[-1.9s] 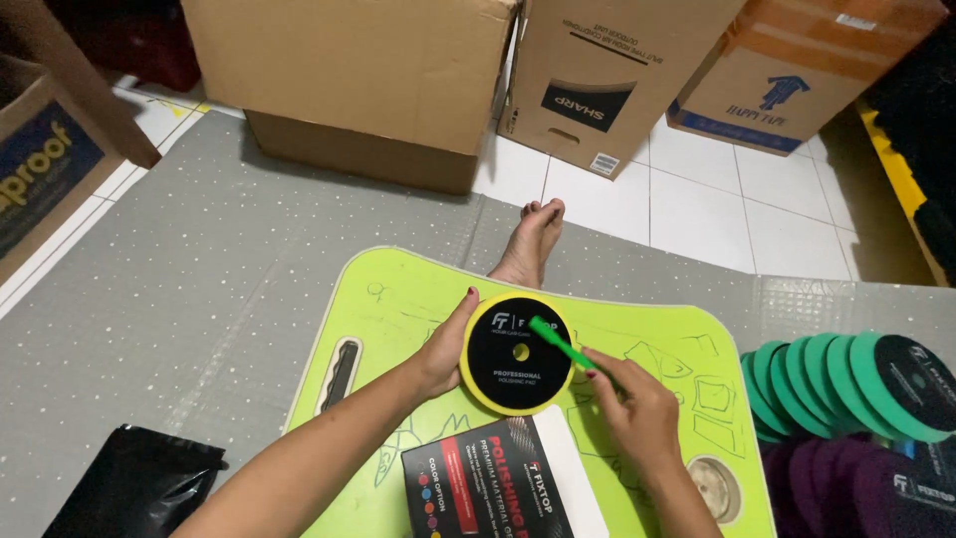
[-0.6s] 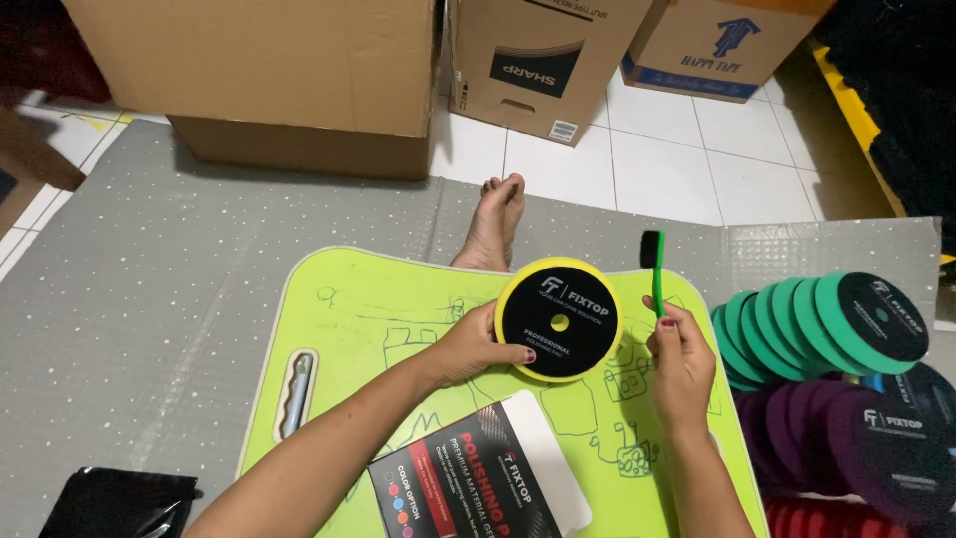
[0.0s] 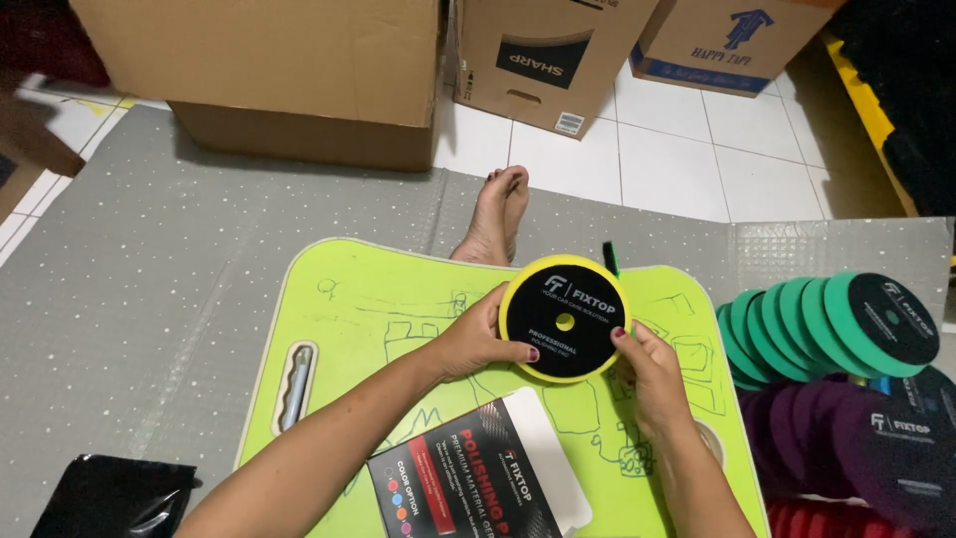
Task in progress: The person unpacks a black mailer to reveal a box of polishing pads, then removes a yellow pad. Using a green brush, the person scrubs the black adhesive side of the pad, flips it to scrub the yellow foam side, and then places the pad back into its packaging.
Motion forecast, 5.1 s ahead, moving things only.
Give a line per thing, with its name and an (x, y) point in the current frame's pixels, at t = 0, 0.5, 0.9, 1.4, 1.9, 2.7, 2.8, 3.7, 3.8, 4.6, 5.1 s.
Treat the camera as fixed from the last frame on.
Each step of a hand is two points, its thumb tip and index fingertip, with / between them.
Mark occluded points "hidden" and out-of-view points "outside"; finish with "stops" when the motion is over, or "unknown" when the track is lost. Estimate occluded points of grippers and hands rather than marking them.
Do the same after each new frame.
yellow polishing pad with black backing: (565, 320) (559, 335) (554, 337) (551, 338) (551, 338) (551, 336) (551, 337) (539, 329) stops
green brush with black bristles: (617, 284) (612, 295) (604, 292) (601, 293) (600, 292) (599, 291) (599, 291) (601, 328) (597, 328) (583, 336) (620, 302)
left hand: (534, 363)/(539, 301) (531, 349)/(538, 311) (528, 351)/(534, 309) (527, 351)/(533, 310) (526, 352)/(533, 309) (528, 341)/(533, 308) (527, 340)/(532, 307) (472, 272)/(523, 288) (480, 272)/(527, 286) (485, 276)/(528, 285) (485, 271)/(525, 274)
right hand: (623, 336)/(610, 321) (607, 328)/(593, 318) (601, 331)/(588, 322) (600, 333)/(587, 324) (599, 333)/(586, 323) (599, 333)/(586, 324) (599, 334)/(586, 325) (616, 350)/(614, 332) (615, 356)/(616, 333) (607, 363)/(603, 347) (635, 333)/(641, 320)

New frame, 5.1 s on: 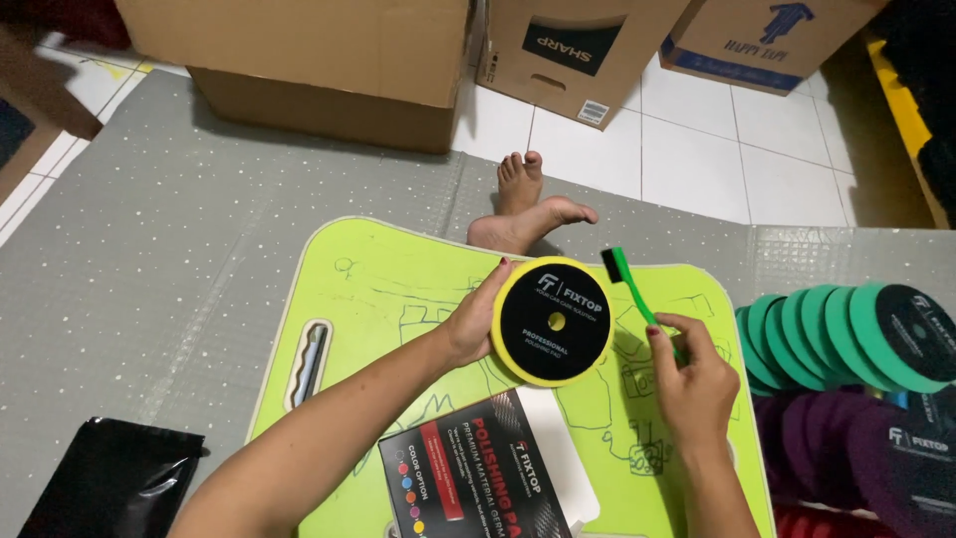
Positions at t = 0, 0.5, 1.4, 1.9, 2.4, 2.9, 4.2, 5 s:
yellow polishing pad with black backing: (554, 321) (561, 385) outside outside (535, 535) (513, 508) (490, 504) (562, 503)
green brush with black bristles: (641, 302) (592, 440) (664, 465) (587, 530) (677, 491) (597, 530) outside (681, 472)
left hand: (505, 263)/(545, 268) (493, 305)/(555, 310) (461, 480)/(551, 479) outside/(523, 461) outside/(500, 455) (465, 535)/(477, 439) (437, 517)/(461, 459) outside/(500, 464)
right hand: (655, 334)/(662, 321) (618, 474)/(617, 451) (685, 523)/(705, 505) outside outside/(710, 533) outside outside (649, 526)/(644, 497)

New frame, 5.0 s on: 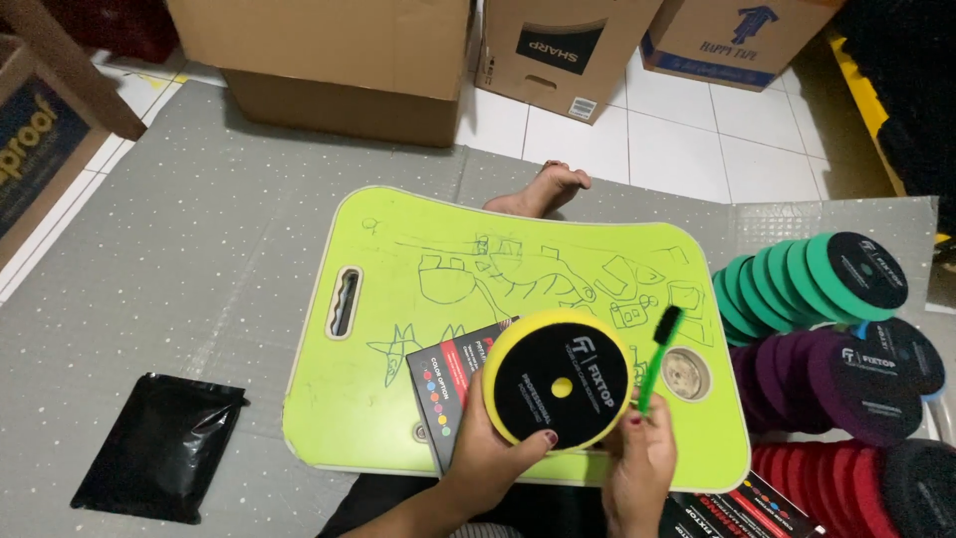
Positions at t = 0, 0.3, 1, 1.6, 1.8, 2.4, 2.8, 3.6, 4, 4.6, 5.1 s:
yellow polishing pad with black backing: (557, 383) (555, 384) (571, 404) (571, 398) (584, 414) (552, 416) (535, 406) (543, 412) (524, 394) (501, 373) (486, 363)
green brush with black bristles: (654, 368) (582, 435) (585, 422) (674, 383) (655, 360) (573, 452) (606, 414) (528, 410) (599, 391) (550, 421) (614, 393)
left hand: (542, 441)/(507, 359) (534, 441)/(516, 348) (544, 458)/(530, 365) (542, 449)/(523, 364) (547, 474)/(545, 387) (493, 390)/(543, 375) (451, 368)/(528, 362) (467, 380)/(531, 368) (472, 378)/(511, 358) (427, 357)/(477, 334) (404, 350)/(463, 326)
right hand: (629, 409)/(626, 393) (610, 462)/(597, 434) (621, 451)/(607, 426) (667, 428)/(648, 388) (629, 426)/(623, 384) (607, 474)/(597, 441) (622, 461)/(620, 423) (570, 452)/(556, 426) (629, 437)/(622, 407) (592, 458)/(578, 435) (637, 440)/(633, 414)

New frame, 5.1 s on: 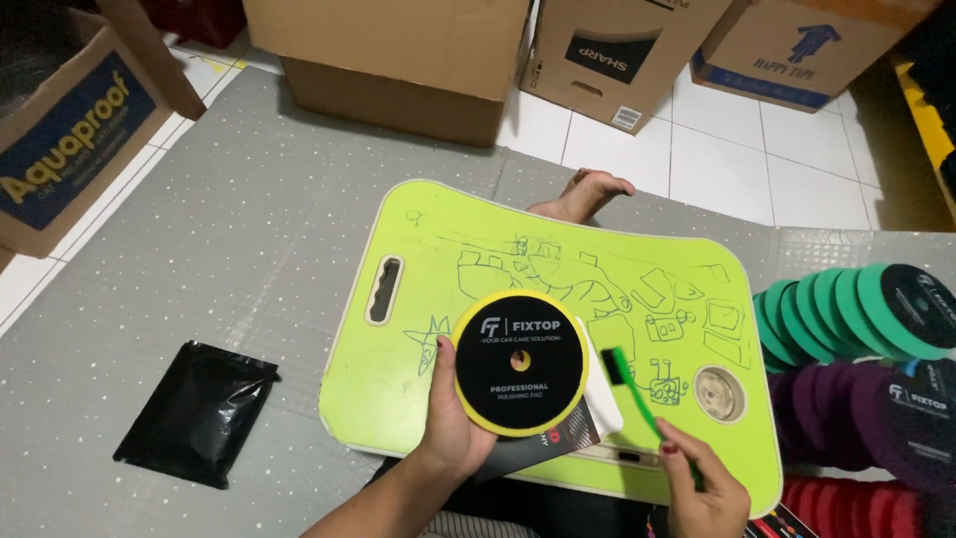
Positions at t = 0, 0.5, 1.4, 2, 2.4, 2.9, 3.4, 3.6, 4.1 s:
yellow polishing pad with black backing: (520, 362) (527, 366) (558, 402) (583, 426) (600, 429) (574, 408) (571, 497) (635, 405) (597, 389)
green brush with black bristles: (644, 405) (545, 453) (637, 399) (595, 421) (676, 382) (600, 424) (624, 436) (715, 366) (606, 434)
left hand: (441, 341)/(498, 323) (437, 344)/(507, 327) (485, 369)/(549, 360) (521, 389)/(569, 370) (527, 446)/(568, 371) (524, 382)/(557, 358) (557, 430)/(576, 449) (576, 496)/(573, 386) (568, 444)/(571, 390)
right hand: (664, 455)/(662, 428) (590, 489)/(573, 470) (660, 447)/(658, 420) (621, 462)/(617, 439) (667, 444)/(669, 409) (629, 461)/(626, 439) (621, 479)/(614, 461) (695, 433)/(669, 442) (643, 481)/(631, 438)

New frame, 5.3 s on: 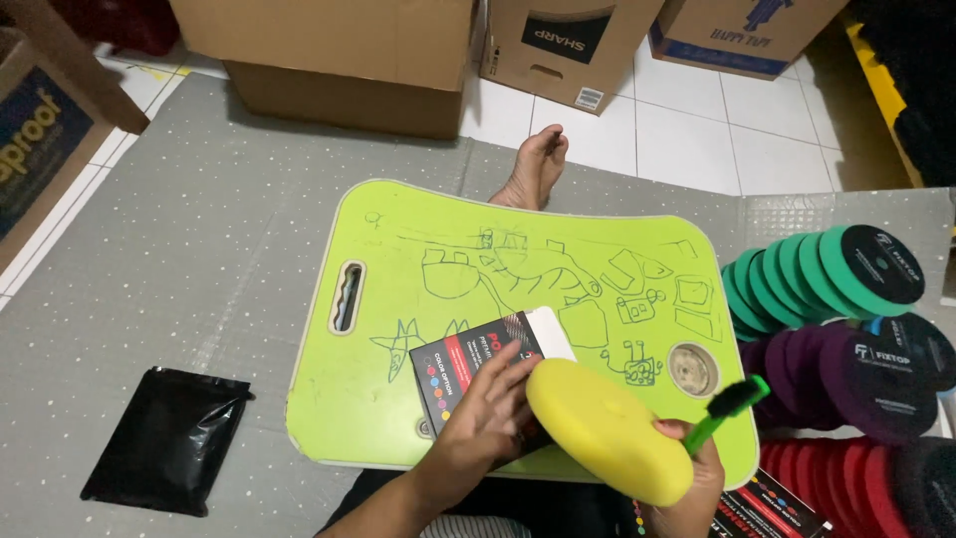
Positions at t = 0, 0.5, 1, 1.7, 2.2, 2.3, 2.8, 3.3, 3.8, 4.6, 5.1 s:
yellow polishing pad with black backing: (608, 430) (509, 359) (512, 373) (540, 393) (553, 400) (564, 384) (548, 400) (551, 410) (487, 355) (540, 390) (580, 434)
green brush with black bristles: (710, 421) (550, 446) (618, 390) (613, 376) (695, 375) (673, 372) (611, 399) (617, 382) (644, 393) (565, 412) (665, 414)
left hand: (509, 453)/(524, 344) (475, 383)/(494, 348) (417, 360)/(494, 333) (454, 371)/(520, 354) (484, 395)/(526, 372) (512, 407)/(524, 352) (515, 419)/(528, 369) (480, 384)/(537, 378) (394, 356)/(463, 322) (458, 376)/(519, 360) (521, 425)/(552, 403)
right hand: (644, 443)/(657, 433) (596, 485)/(577, 460) (644, 442)/(643, 408) (637, 426)/(640, 397) (688, 429)/(699, 394) (654, 427)/(659, 379) (630, 445)/(626, 414) (639, 428)/(640, 394) (662, 439)/(662, 410) (601, 454)/(589, 427) (622, 468)/(637, 433)

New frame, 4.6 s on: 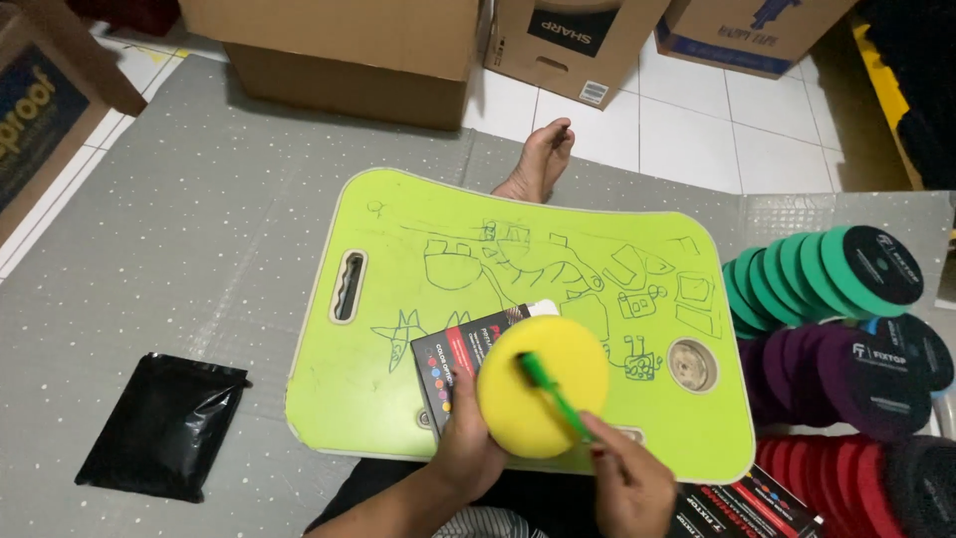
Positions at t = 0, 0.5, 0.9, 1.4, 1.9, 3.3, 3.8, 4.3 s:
yellow polishing pad with black backing: (542, 386) (581, 430) (539, 363) (522, 377) (533, 412) (516, 383) (514, 388) (550, 438)
green brush with black bristles: (566, 408) (665, 413) (551, 431) (546, 448) (667, 377) (593, 424) (619, 442) (607, 376)
left hand: (461, 370)/(522, 355) (525, 419)/(555, 399) (505, 386)/(514, 332) (446, 355)/(505, 334) (443, 361)/(517, 355) (440, 349)/(486, 317) (438, 346)/(488, 319) (498, 374)/(542, 363)
right hand: (601, 450)/(590, 423) (621, 465)/(637, 431) (552, 481)/(577, 423) (591, 486)/(573, 462) (681, 430)/(692, 401) (628, 456)/(616, 430) (648, 473)/(633, 448) (603, 441)/(596, 402)

